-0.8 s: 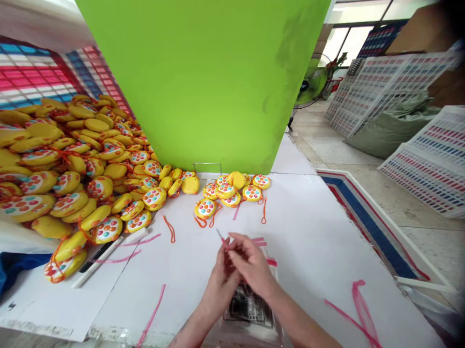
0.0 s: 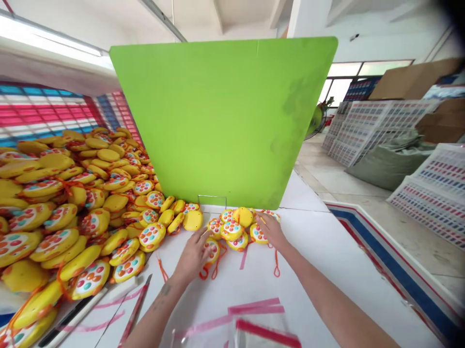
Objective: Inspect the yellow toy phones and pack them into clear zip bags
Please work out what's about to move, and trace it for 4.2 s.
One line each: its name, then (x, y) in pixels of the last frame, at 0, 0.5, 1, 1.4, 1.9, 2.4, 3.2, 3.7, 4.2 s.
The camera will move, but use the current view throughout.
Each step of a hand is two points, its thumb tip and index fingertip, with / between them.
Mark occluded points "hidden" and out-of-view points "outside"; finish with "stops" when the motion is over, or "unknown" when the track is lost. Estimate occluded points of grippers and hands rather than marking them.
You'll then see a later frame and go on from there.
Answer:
yellow toy phone: (211, 251) (220, 267) (226, 288) stops
yellow toy phone: (229, 217) (229, 217) (229, 217) (229, 222) (238, 232) (236, 235) (243, 236) stops
yellow toy phone: (232, 230) (245, 244) (253, 280) stops
yellow toy phone: (243, 217) (246, 226) (256, 255) stops
yellow toy phone: (238, 241) (247, 260) (252, 272) (257, 284) (264, 302) stops
yellow toy phone: (259, 233) (266, 247) (284, 274) stops
yellow toy phone: (270, 216) (276, 226) (295, 250) stops
yellow toy phone: (254, 215) (252, 219) (262, 241) (264, 241) stops
empty clear zip bag: (200, 336) (200, 336) (200, 336) (200, 336) (200, 336) (200, 336) outside outside outside
left hand: (211, 244)/(211, 231) (239, 235)/(238, 231) (230, 225)/(228, 217) (225, 224)/(224, 216) (232, 233)/(235, 228) (223, 228)/(228, 225) (178, 327)/(177, 334) outside outside/(276, 345)
right hand: (258, 218)/(255, 214) (252, 230)/(253, 223) (261, 235)/(258, 228) (230, 218)/(231, 219) unknown

